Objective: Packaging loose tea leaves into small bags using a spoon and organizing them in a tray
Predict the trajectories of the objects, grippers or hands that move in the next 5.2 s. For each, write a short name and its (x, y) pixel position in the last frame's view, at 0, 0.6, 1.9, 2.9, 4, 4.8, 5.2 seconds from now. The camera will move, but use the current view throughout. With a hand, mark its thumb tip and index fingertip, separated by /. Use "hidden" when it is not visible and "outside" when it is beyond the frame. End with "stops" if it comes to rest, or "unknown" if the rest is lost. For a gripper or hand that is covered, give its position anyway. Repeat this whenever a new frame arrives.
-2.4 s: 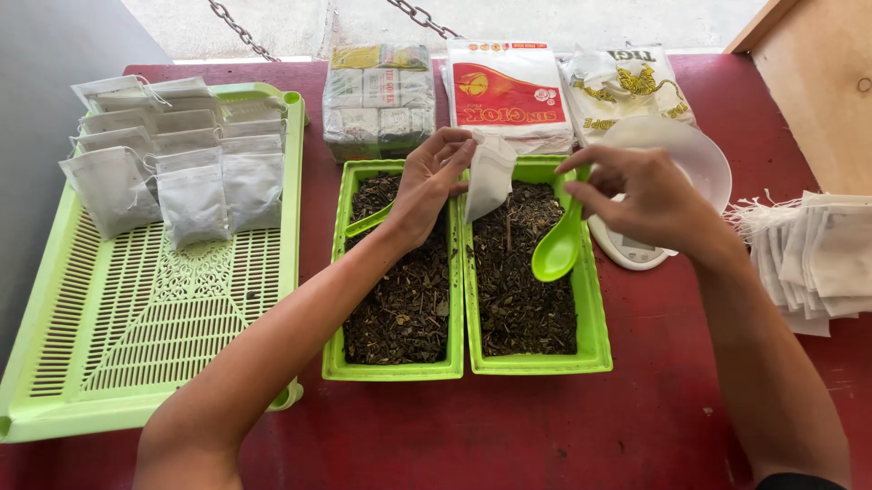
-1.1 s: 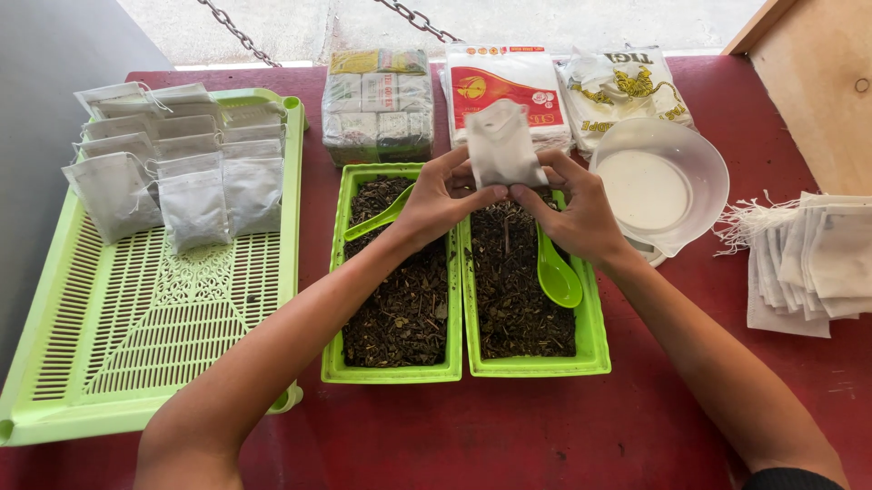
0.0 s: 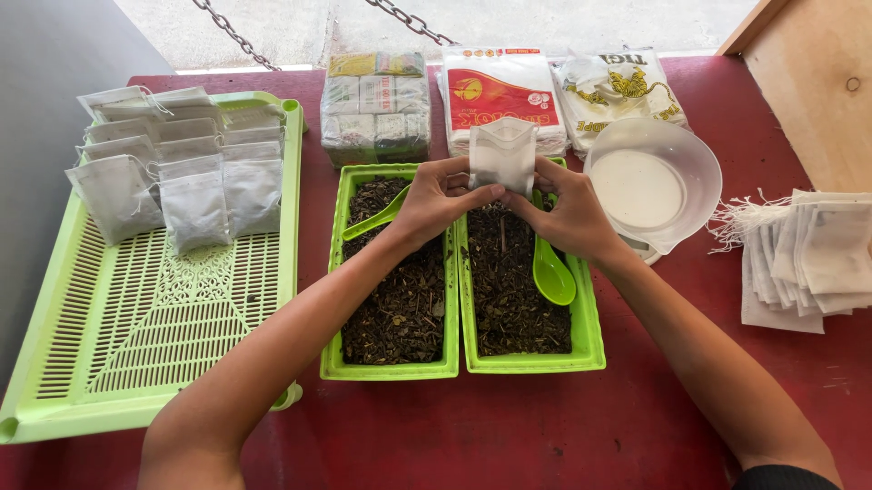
left hand: (507, 189)/(503, 159) (499, 188)/(499, 161) (496, 176)/(497, 164) (490, 159)/(486, 166) (486, 171)/(490, 166) (498, 174)/(497, 158) (492, 169)/(491, 147)
right hand: (499, 197)/(505, 173) (496, 197)/(501, 173) (509, 192)/(502, 173) (510, 182)/(497, 170) (513, 179)/(503, 168) (507, 190)/(507, 170) (507, 190)/(511, 173)

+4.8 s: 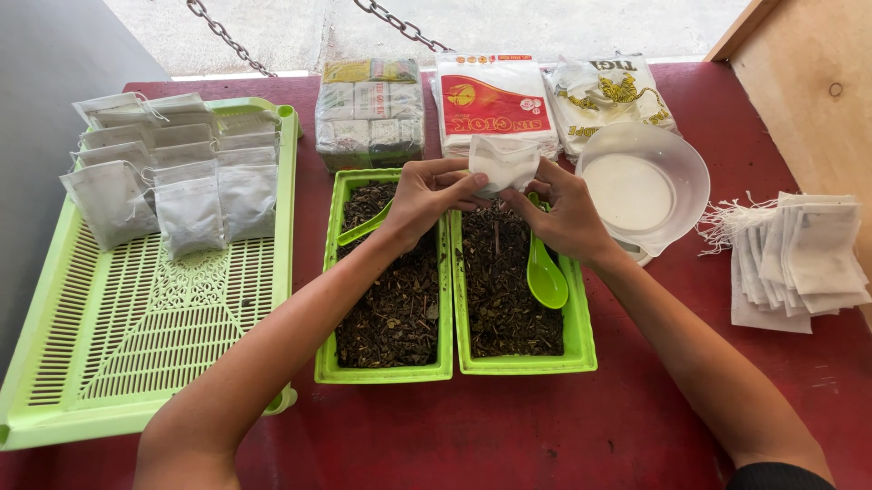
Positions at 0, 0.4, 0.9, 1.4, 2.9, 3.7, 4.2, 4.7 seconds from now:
white drawstring tea bag: (503, 166) (500, 165) (510, 159) (497, 151) (477, 173) (474, 176) (479, 176) (481, 178)
green plastic spoon: (542, 267) (542, 267) (542, 267) (542, 267) (540, 232) (520, 177) (546, 172) (554, 183)
left hand: (490, 177)/(489, 161) (484, 172)/(483, 150) (494, 188)/(489, 164) (491, 190)/(477, 154) (461, 160)/(464, 144) (460, 157)/(462, 143) (462, 167)/(473, 161) (468, 169)/(475, 157)
right hand: (499, 193)/(499, 173) (499, 193)/(503, 176) (523, 165)/(509, 164) (506, 188)/(516, 178) (533, 211)/(541, 200) (524, 183)/(517, 176) (566, 184)/(559, 168) (570, 174)/(570, 164)

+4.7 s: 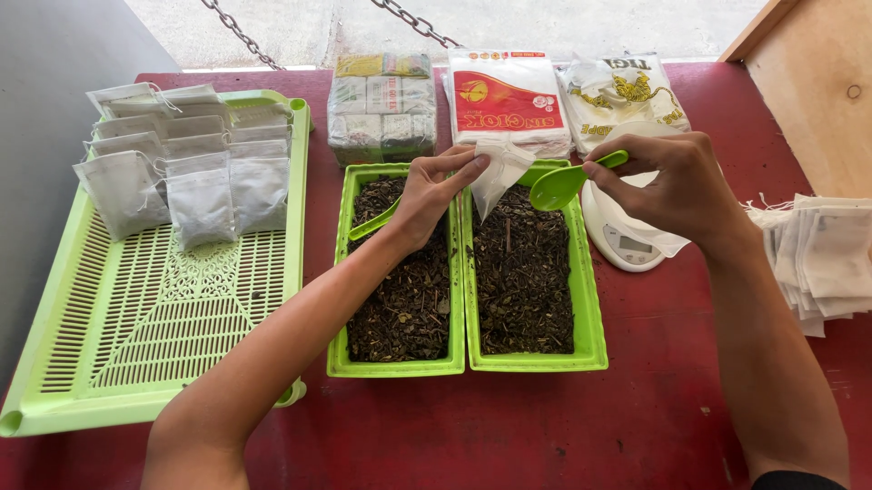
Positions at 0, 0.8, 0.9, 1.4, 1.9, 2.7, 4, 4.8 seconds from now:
green plastic spoon: (572, 180) (559, 176) (555, 180) (551, 184) (550, 178) (602, 141) (544, 183) (568, 148)
left hand: (485, 165)/(491, 153) (487, 168)/(494, 158) (487, 168)/(496, 158) (489, 169)/(495, 159) (488, 164)/(492, 147) (499, 178)/(503, 163) (471, 143)/(483, 142) (473, 145)/(479, 149)
right hand: (588, 171)/(588, 161) (575, 169)/(577, 159) (573, 175)/(572, 162) (567, 180)/(565, 172) (565, 164)/(562, 162) (633, 108)/(632, 117) (559, 161)/(568, 141) (563, 194)/(561, 177)

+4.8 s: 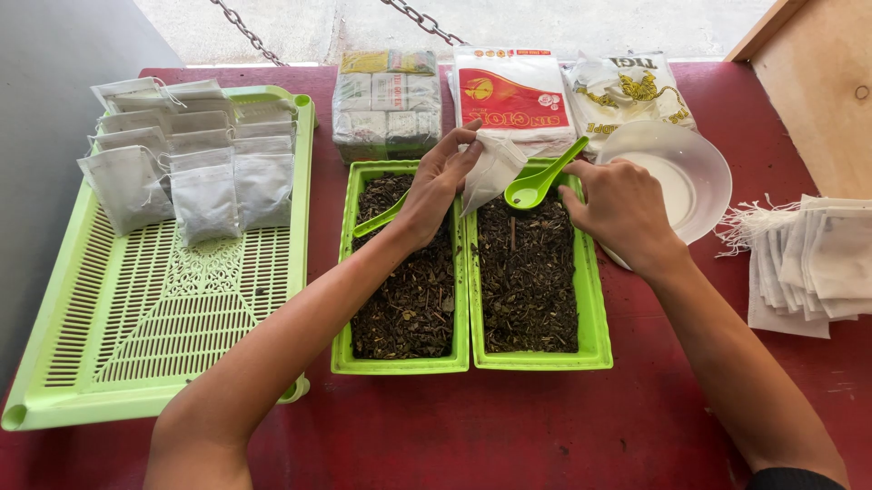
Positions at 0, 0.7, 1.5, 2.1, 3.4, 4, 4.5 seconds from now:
white drawstring tea bag: (492, 170) (498, 179) (529, 147) (521, 172) (535, 165) (535, 155) (527, 170)
left hand: (480, 142)/(485, 146) (497, 152)/(501, 158) (524, 179)/(525, 166) (518, 179)/(521, 168) (532, 205)/(525, 178) (525, 192)/(512, 183) (522, 182)/(521, 176)
right hand: (569, 192)/(567, 175) (527, 200)/(530, 164) (520, 192)/(526, 159) (539, 188)/(535, 177) (534, 199)/(538, 188) (525, 196)/(531, 188) (535, 190)/(530, 200)

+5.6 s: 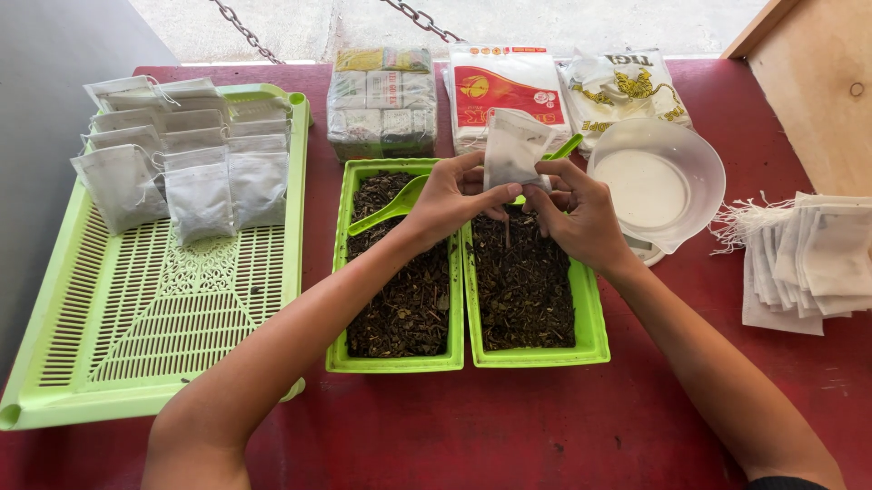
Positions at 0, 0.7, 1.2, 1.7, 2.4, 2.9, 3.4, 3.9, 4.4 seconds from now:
white drawstring tea bag: (515, 152) (517, 163) (520, 172) (537, 171) (542, 174) (535, 182) (543, 185) (609, 174) (708, 147)
left hand: (524, 189)/(519, 168) (514, 176)/(512, 166) (515, 175)/(505, 178) (528, 174)/(529, 174) (547, 189)/(546, 181) (536, 196)/(535, 178) (551, 196)/(549, 174) (619, 176)/(618, 166) (677, 164)/(679, 153)
right hand: (529, 191)/(531, 174) (536, 179)/(537, 169) (554, 173)/(551, 168) (551, 180)/(562, 179) (555, 168)/(562, 164) (540, 194)/(546, 183) (548, 184)/(544, 183) (626, 160)/(622, 144) (685, 174)/(691, 163)

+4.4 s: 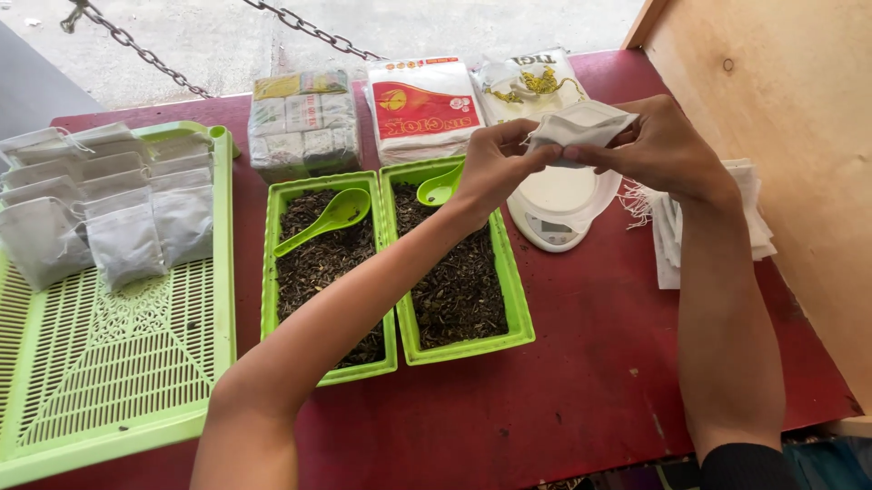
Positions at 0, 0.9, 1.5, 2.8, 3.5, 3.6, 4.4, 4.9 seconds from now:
white drawstring tea bag: (579, 131) (572, 154) (567, 161) (567, 137) (581, 148) (582, 149) (566, 127) (587, 116)
left hand: (556, 150)/(559, 139) (553, 160)/(543, 159) (548, 163)/(543, 165) (567, 156)/(559, 137) (572, 169)/(545, 186) (575, 172)/(551, 185) (561, 142)/(559, 138) (546, 95)/(542, 84)
right hand: (562, 158)/(570, 147) (586, 155)/(593, 151) (581, 167)/(582, 148) (574, 158)/(565, 149) (559, 173)/(549, 141) (558, 159)/(552, 136) (576, 142)/(576, 133) (589, 135)/(589, 121)

